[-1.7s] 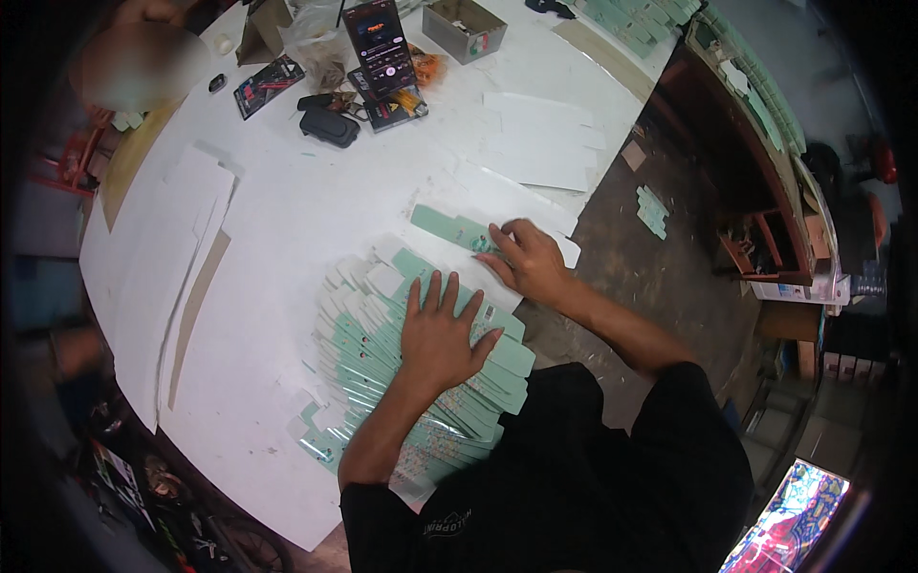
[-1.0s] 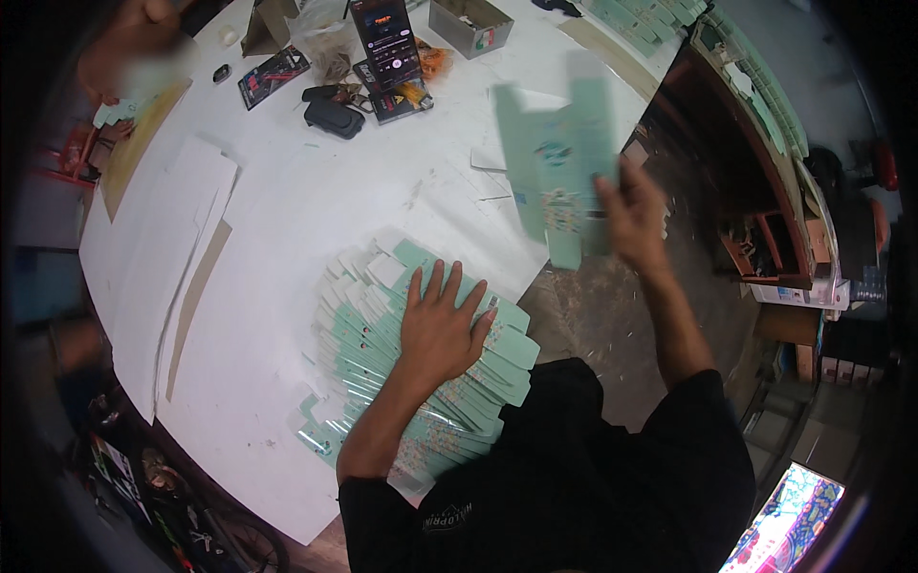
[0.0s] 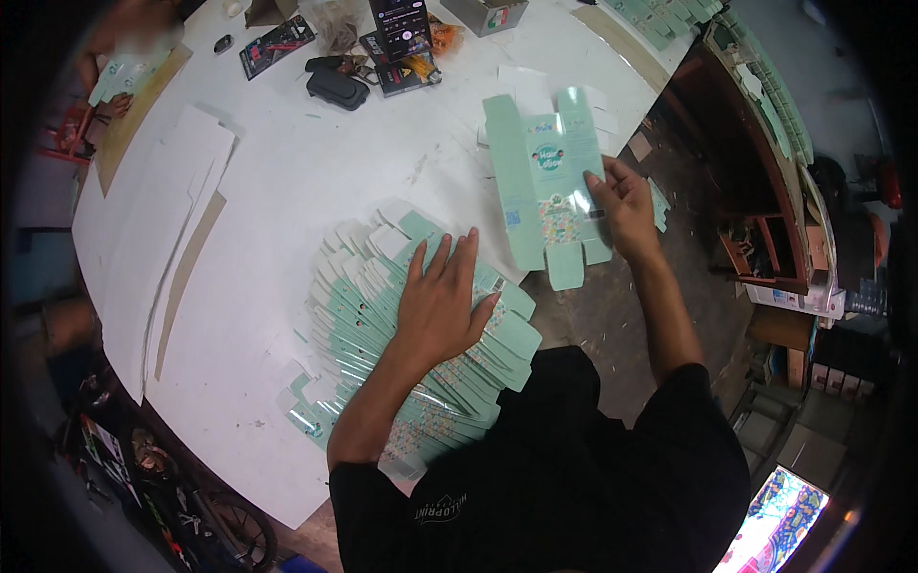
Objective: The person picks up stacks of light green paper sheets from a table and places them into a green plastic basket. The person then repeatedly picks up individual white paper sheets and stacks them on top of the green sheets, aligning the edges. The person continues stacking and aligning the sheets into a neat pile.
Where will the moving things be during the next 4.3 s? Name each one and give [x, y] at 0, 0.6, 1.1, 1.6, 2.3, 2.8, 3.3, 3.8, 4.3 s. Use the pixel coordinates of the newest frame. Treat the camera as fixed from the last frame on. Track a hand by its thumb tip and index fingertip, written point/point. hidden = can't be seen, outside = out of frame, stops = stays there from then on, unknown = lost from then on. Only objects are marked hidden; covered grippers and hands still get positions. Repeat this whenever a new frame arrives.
stack of light green flat cartons: [404, 338] [404, 338] [404, 338] [404, 338] [404, 338] [404, 338] [404, 338] [404, 338] [385, 342]
flat green and white carton: [548, 189] [557, 167] [483, 249] [469, 281] [466, 282] [463, 297] [463, 297] hidden hidden
flat green and white carton: [534, 93] [534, 93] [534, 93] [534, 93] [534, 93] [546, 118] [508, 176] [475, 292] hidden
left hand: [489, 295]/[468, 235] [489, 293]/[471, 255] [477, 296]/[487, 229] [468, 309]/[474, 239] [489, 332]/[466, 246] [487, 301]/[462, 259] [485, 299]/[469, 241] [489, 310]/[467, 250] [447, 283]/[440, 266]
right hand: [587, 176]/[581, 161] [588, 164]/[591, 145] [487, 227]/[477, 224] [478, 261]/[478, 258] [484, 276]/[486, 278] [556, 157]/[563, 130] [510, 208]/[515, 178] [506, 273]/[506, 254] [455, 295]/[436, 216]

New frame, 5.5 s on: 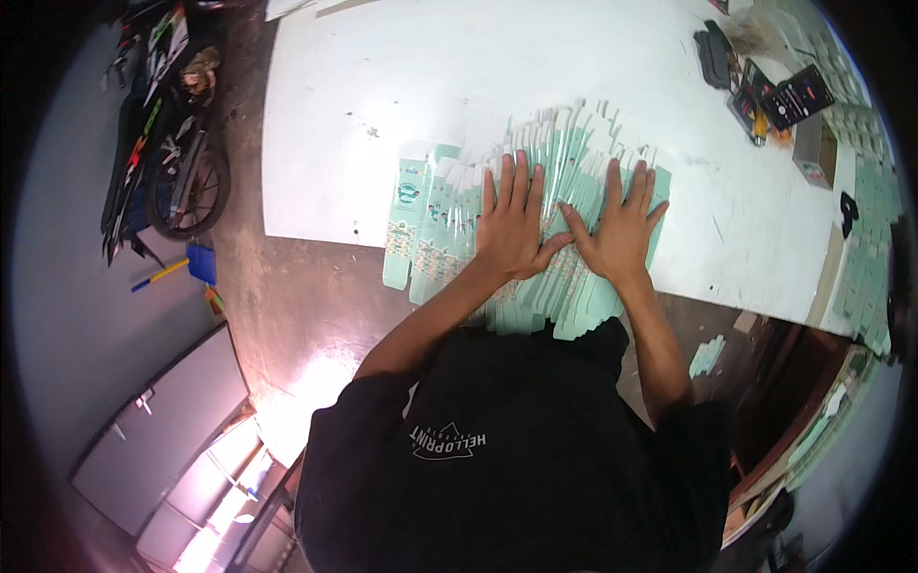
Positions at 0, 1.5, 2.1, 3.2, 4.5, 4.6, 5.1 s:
stack of light green flat cartons: [538, 226] [592, 179] [567, 166] [584, 220] [598, 208] [582, 196] [590, 200]
left hand: [570, 237]/[533, 168] [618, 239]/[565, 168] [553, 204]/[558, 146] [572, 247]/[599, 189] [579, 87]/[587, 121] [591, 58]/[584, 96] [489, 76]/[526, 86]
right hand: [561, 216]/[616, 165] [692, 195]/[664, 147] [647, 209]/[666, 192] [596, 216]/[630, 164] [713, 158]/[699, 133] [662, 127]/[662, 111] [688, 150]/[656, 138]

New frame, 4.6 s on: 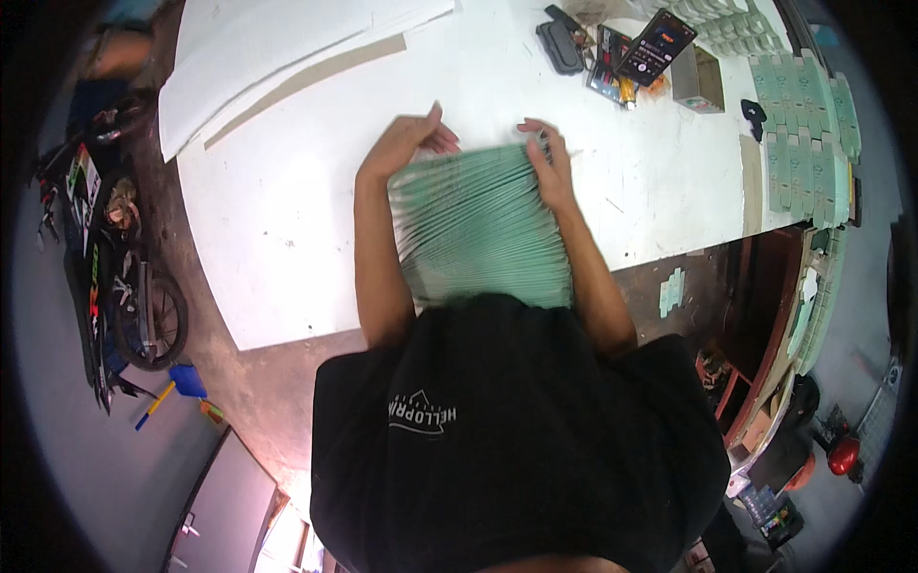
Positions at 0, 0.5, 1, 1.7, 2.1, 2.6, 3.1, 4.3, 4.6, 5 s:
stack of light green flat cartons: [479, 229] [486, 232] [488, 247] [488, 229] [488, 219] [489, 240] [495, 249] [499, 262] [495, 243] [494, 252]
left hand: [443, 112]/[451, 143] [358, 177]/[396, 159] [365, 216]/[395, 194] [378, 228]/[391, 171] [393, 200]/[396, 158] [397, 223]/[398, 189] [398, 262]/[405, 219] [395, 299]/[407, 237] [411, 210]/[409, 183] [434, 192]/[430, 194]
right hand: [530, 140]/[528, 122] [558, 156]/[529, 151] [586, 222]/[554, 191] [592, 222]/[579, 162] [584, 201]/[575, 153] [582, 221]/[570, 173] [576, 257]/[573, 201] [582, 296]/[585, 220] [567, 202]/[568, 169] [551, 194]/[541, 200]

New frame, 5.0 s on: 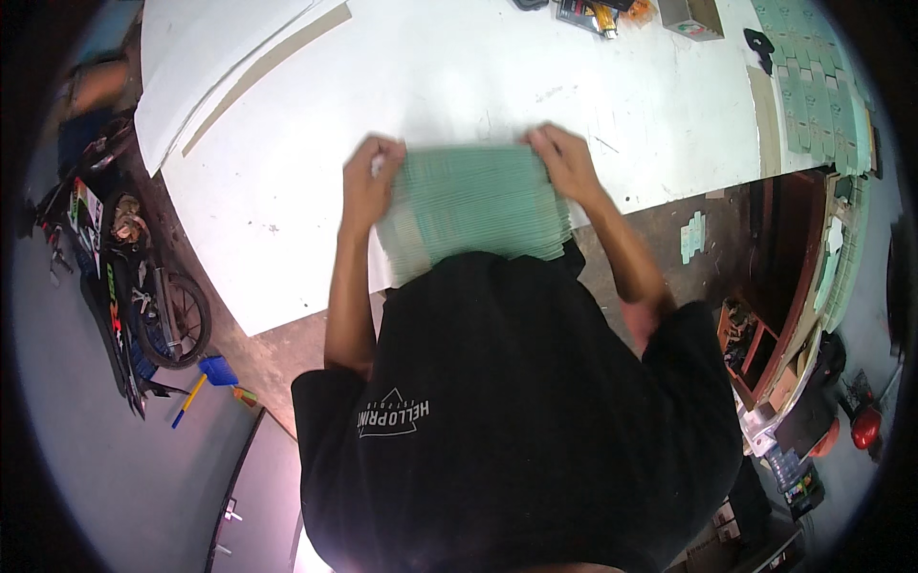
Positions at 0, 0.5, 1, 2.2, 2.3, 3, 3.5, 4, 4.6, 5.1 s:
stack of light green flat cartons: [473, 203] [466, 190] [467, 195] [490, 222] [494, 226] [470, 166] [462, 163] [471, 171] [520, 186] [508, 204]
left hand: [398, 151]/[397, 153] [315, 153]/[369, 128] [376, 195]/[381, 160] [433, 271]/[453, 206] [437, 272]/[455, 207] [450, 207]/[433, 137] [475, 204]/[449, 141] [480, 210]/[450, 147] [507, 225]/[469, 174] [514, 254]/[474, 206]
right hand: [528, 133]/[520, 142] [572, 104]/[509, 103] [538, 157]/[523, 129] [550, 274]/[530, 188] [552, 280]/[528, 195] [504, 199]/[497, 132] [490, 196]/[488, 114] [609, 135]/[548, 65] [547, 205]/[537, 157] [556, 234]/[533, 169]

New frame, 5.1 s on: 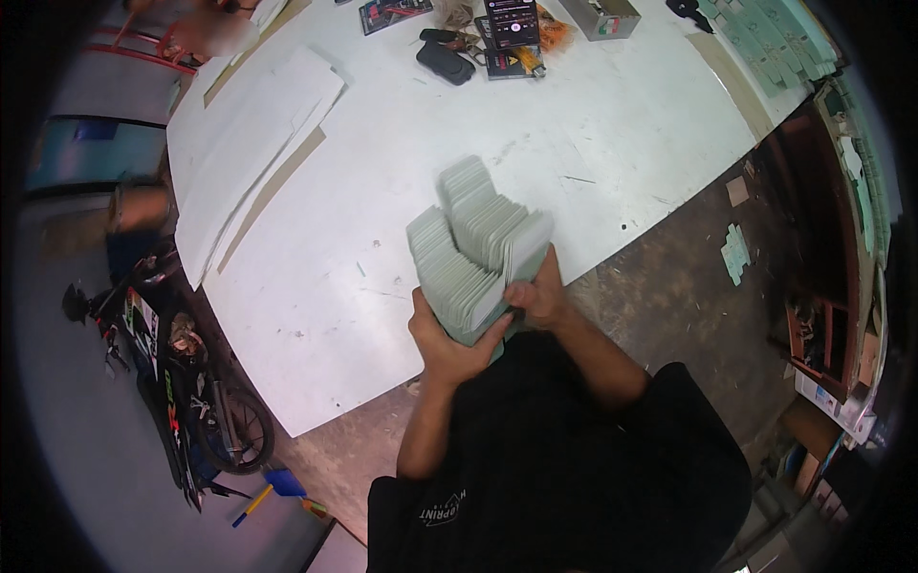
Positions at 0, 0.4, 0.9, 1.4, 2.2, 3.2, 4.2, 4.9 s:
stack of light green flat cartons: [476, 265] [459, 279] [424, 280] [412, 258] [414, 260] [449, 357] [442, 357] [451, 357]
rubber band: hidden hidden hidden hidden hidden [503, 312] [508, 231] [516, 211]
left hand: [505, 317]/[451, 279] [483, 325]/[439, 286] [475, 326]/[432, 292] [423, 296]/[374, 247] [430, 287]/[385, 258] [418, 380]/[422, 327] [432, 391]/[434, 327] [451, 394]/[449, 322]
right hand: [516, 276]/[491, 224] [539, 243]/[487, 218] [487, 275]/[473, 275] [581, 81]/[585, 75] [584, 88]/[583, 84] [510, 330]/[498, 310] [514, 281]/[498, 259] [530, 230]/[509, 208]

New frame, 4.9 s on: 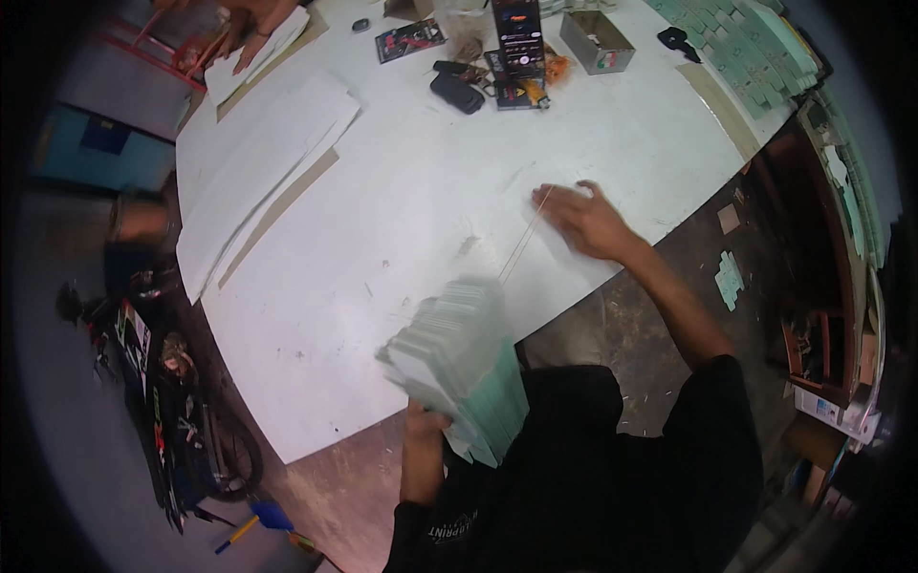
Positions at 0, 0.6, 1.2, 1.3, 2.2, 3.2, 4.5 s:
stack of light green flat cartons: [462, 372] [471, 330] [465, 335] [470, 333] [411, 317] [428, 319] [441, 316]
rubber band: [526, 233] [545, 249] [510, 337] [495, 314] hidden hidden hidden
left hand: [462, 408]/[460, 338] [480, 375]/[434, 327] [484, 369]/[434, 327] [484, 372]/[436, 328] [409, 342]/[395, 304] [338, 373]/[333, 319] [375, 356]/[374, 314]
right hand: [540, 252]/[520, 231] [533, 289]/[514, 216] [517, 346]/[468, 260] [512, 342]/[467, 247] [485, 393]/[463, 302] [507, 290]/[487, 227] [524, 347]/[528, 226]

